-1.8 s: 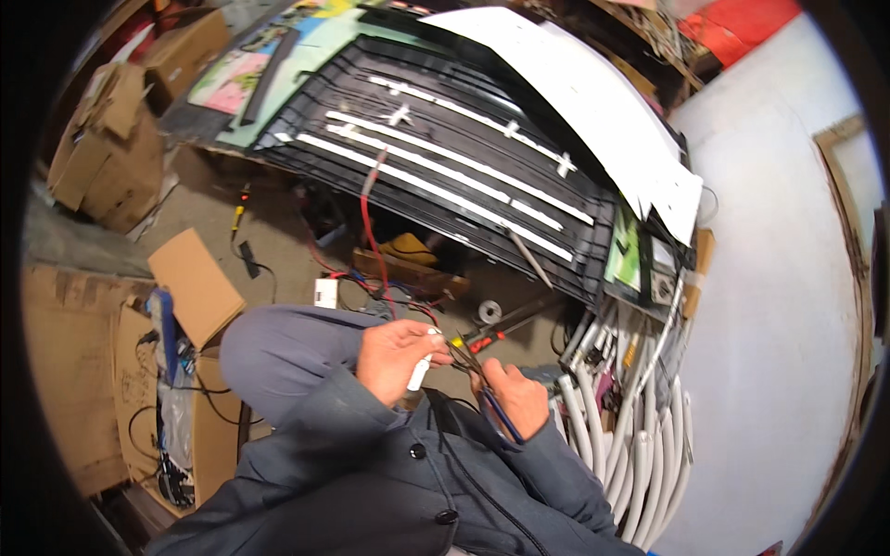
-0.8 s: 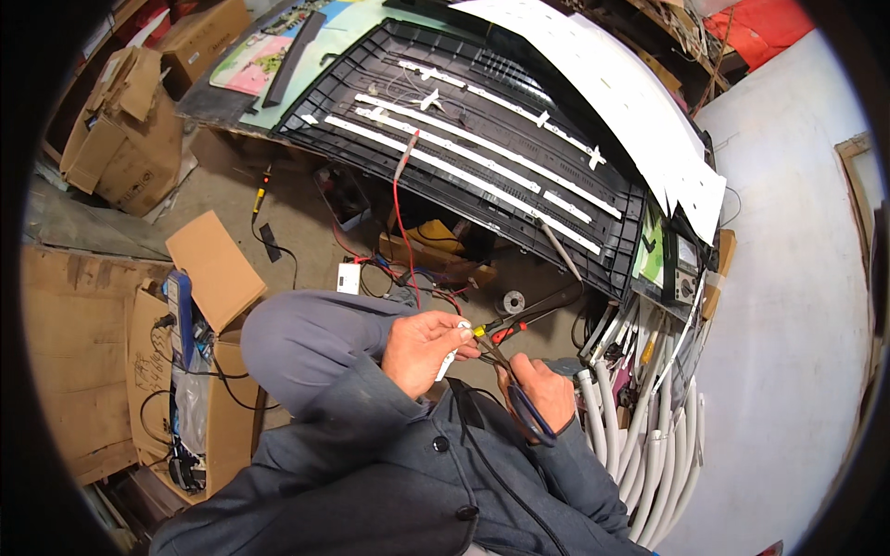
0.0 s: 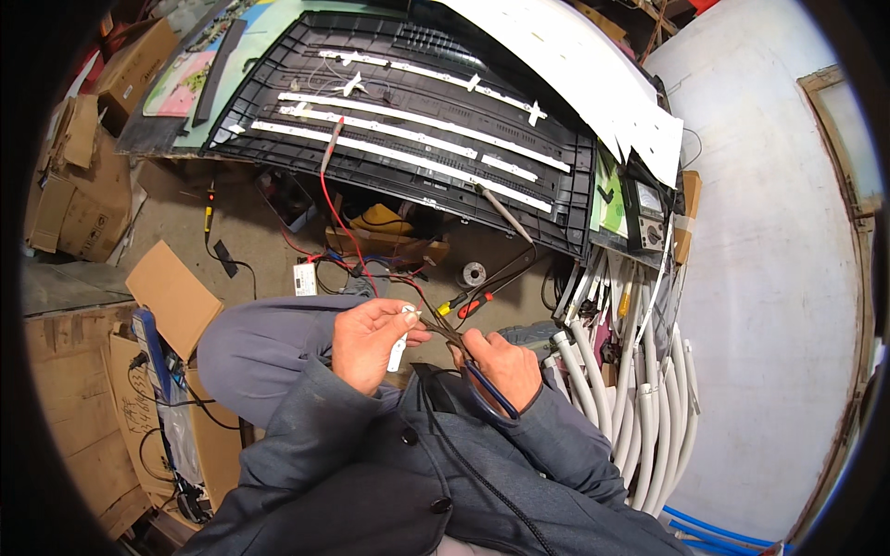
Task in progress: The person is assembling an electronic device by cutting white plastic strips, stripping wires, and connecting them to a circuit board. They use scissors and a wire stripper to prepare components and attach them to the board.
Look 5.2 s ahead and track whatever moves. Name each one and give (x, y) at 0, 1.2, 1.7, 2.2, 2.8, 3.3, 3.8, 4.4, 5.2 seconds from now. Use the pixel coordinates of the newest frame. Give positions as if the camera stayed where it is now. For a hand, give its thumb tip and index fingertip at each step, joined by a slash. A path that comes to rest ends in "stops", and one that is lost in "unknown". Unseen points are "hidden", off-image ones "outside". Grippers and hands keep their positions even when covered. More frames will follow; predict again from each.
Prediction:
blue-handled scissors: (470, 364) (481, 358) (476, 358) (473, 359) (478, 359) (497, 346) (483, 334) (500, 356) (490, 365)
right hand: (458, 355)/(473, 348) (468, 346)/(488, 347) (465, 349)/(485, 349) (467, 350)/(485, 348) (462, 349)/(481, 346) (475, 329)/(488, 323) (451, 327)/(466, 325) (473, 339)/(502, 343) (473, 349)/(498, 348)

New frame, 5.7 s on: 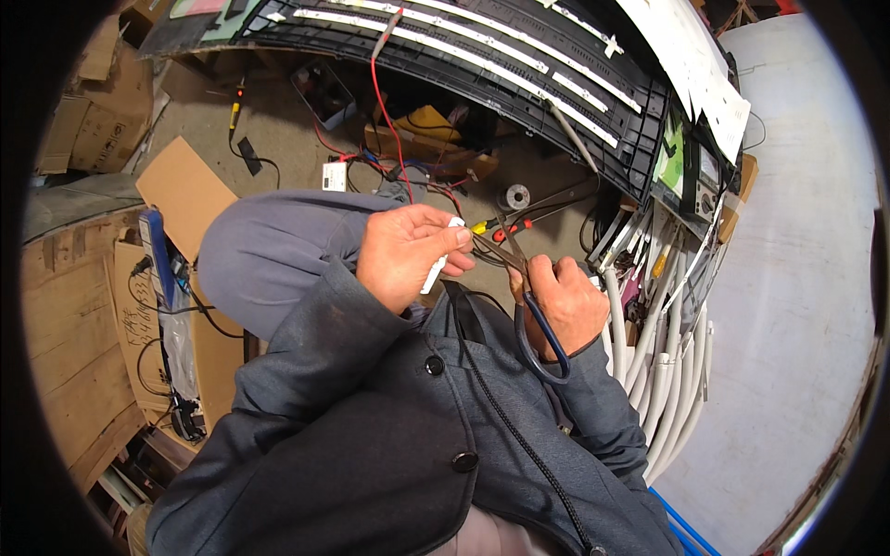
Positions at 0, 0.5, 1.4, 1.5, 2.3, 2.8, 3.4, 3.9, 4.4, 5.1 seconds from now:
blue-handled scissors: (528, 296) (530, 295) (530, 296) (533, 296) (535, 297) (535, 299) (530, 298) (531, 295) (534, 287) (513, 285)
short white LED strip piece: (439, 259) (441, 258) (441, 259) (442, 260) (444, 257) (444, 258) (443, 258) (443, 257) (466, 237) (342, 165)
left hand: (464, 232)/(461, 229) (464, 233)/(463, 227) (464, 231)/(464, 227) (464, 232)/(465, 228) (465, 232)/(466, 227) (466, 233)/(466, 229) (463, 232)/(464, 227) (463, 232)/(463, 225) (466, 243)/(471, 233) (350, 177)/(359, 149)
right hand: (517, 275)/(541, 279) (520, 276)/(543, 277) (516, 275)/(540, 278) (519, 277)/(542, 278) (519, 274)/(543, 278) (518, 276)/(542, 280) (517, 274)/(539, 279) (514, 271)/(538, 276) (520, 263)/(543, 276) (524, 282)/(523, 274)

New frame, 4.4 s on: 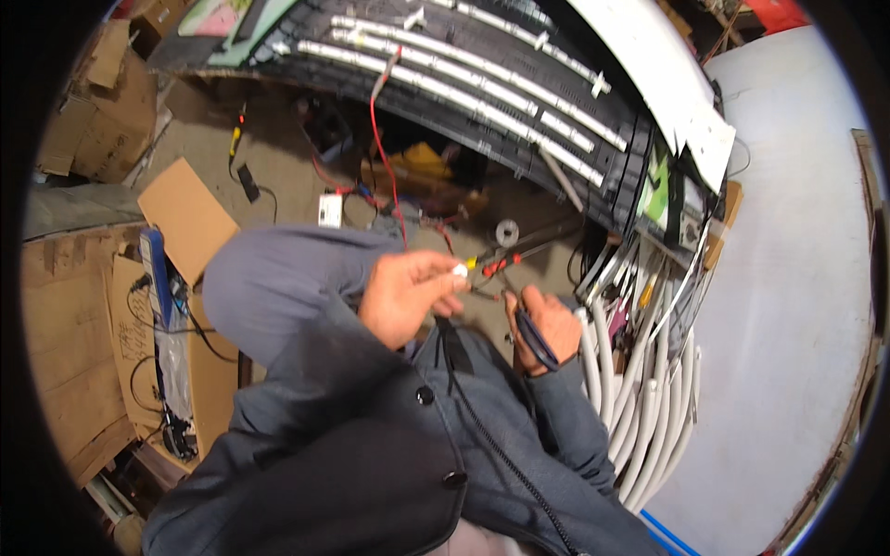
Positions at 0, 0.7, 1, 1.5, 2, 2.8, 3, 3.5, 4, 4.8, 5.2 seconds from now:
blue-handled scissors: (521, 320) (502, 318) (491, 325) (485, 310) hidden hidden hidden hidden hidden hidden hidden
short white LED strip piece: (458, 272) (349, 208) (347, 190) (379, 188) (447, 203) (466, 199) (453, 198) (441, 123) (413, 122) (489, 230) (385, 151)
spool of solder wire: (506, 234) (506, 234) (506, 234) (506, 234) (506, 236) (539, 310) (555, 279) (545, 123) (521, 146) (522, 175) (575, 256)
left hand: (457, 278)/(462, 269) (356, 220)/(363, 193) (337, 207)/(356, 187) (365, 197)/(378, 175) (421, 220)/(435, 194) (481, 214)/(475, 195) (485, 194)/(483, 175) (502, 146)/(497, 107) (471, 135)/(470, 83) (466, 204)/(464, 201) (394, 151)/(388, 135)
right hand: (508, 298)/(530, 309) (513, 314)/(512, 307) (503, 320)/(500, 315) (497, 324)/(500, 315) (495, 258)/(504, 229) (542, 304)/(548, 284) (561, 281)/(573, 254) (585, 140)/(577, 128) (509, 182)/(556, 148) (513, 199)/(555, 164) (593, 227)/(593, 191)

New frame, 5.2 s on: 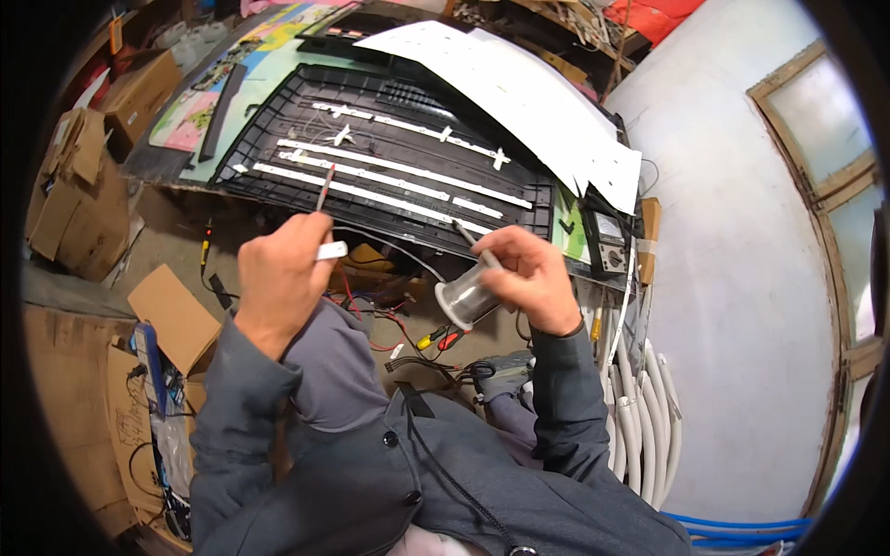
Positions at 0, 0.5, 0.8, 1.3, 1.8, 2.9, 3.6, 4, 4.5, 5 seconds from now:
short white LED strip piece: (331, 250) (266, 276) (175, 261) (233, 312) (282, 306) (344, 249) (346, 196) (367, 168) (388, 172) (384, 161)
spool of solder wire: (470, 295) (508, 227) (444, 214) (382, 171) stops
left hand: (337, 249)/(331, 239) (268, 280)/(265, 267) (196, 245)/(198, 240) (252, 292)/(251, 285) (298, 288)/(294, 280) (374, 237)/(371, 229) (352, 207)/(367, 196) (353, 171)/(357, 170) (388, 158)/(387, 159) (363, 142)/(363, 134)
right hand: (489, 274)/(486, 248) (548, 211)/(524, 199) (467, 218)/(470, 191) (404, 179)/(385, 157) (401, 173)/(377, 160) (388, 238)/(385, 230) (398, 217)/(393, 216) (414, 219)/(412, 217) (430, 249)/(428, 241) (419, 244)/(417, 238)

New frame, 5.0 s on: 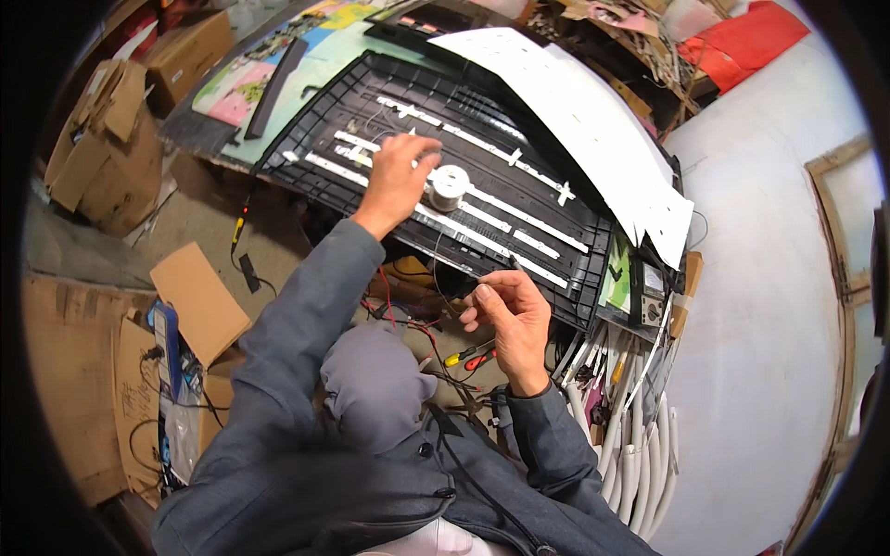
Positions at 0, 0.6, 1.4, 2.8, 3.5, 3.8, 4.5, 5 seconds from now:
left hand: (431, 161)/(432, 151) (323, 361)/(325, 360) (305, 293)/(302, 287) (389, 309)/(392, 303) (353, 278)/(354, 276) (326, 257)/(328, 252) (332, 238)/(330, 229) (319, 230)/(319, 221)
right hand: (480, 290)/(479, 282) (469, 289)/(464, 287) (456, 299)/(454, 296) (422, 323)/(425, 317) (406, 346)/(411, 332) (425, 339)/(430, 327) (424, 330)/(429, 324) (418, 335)/(422, 328)

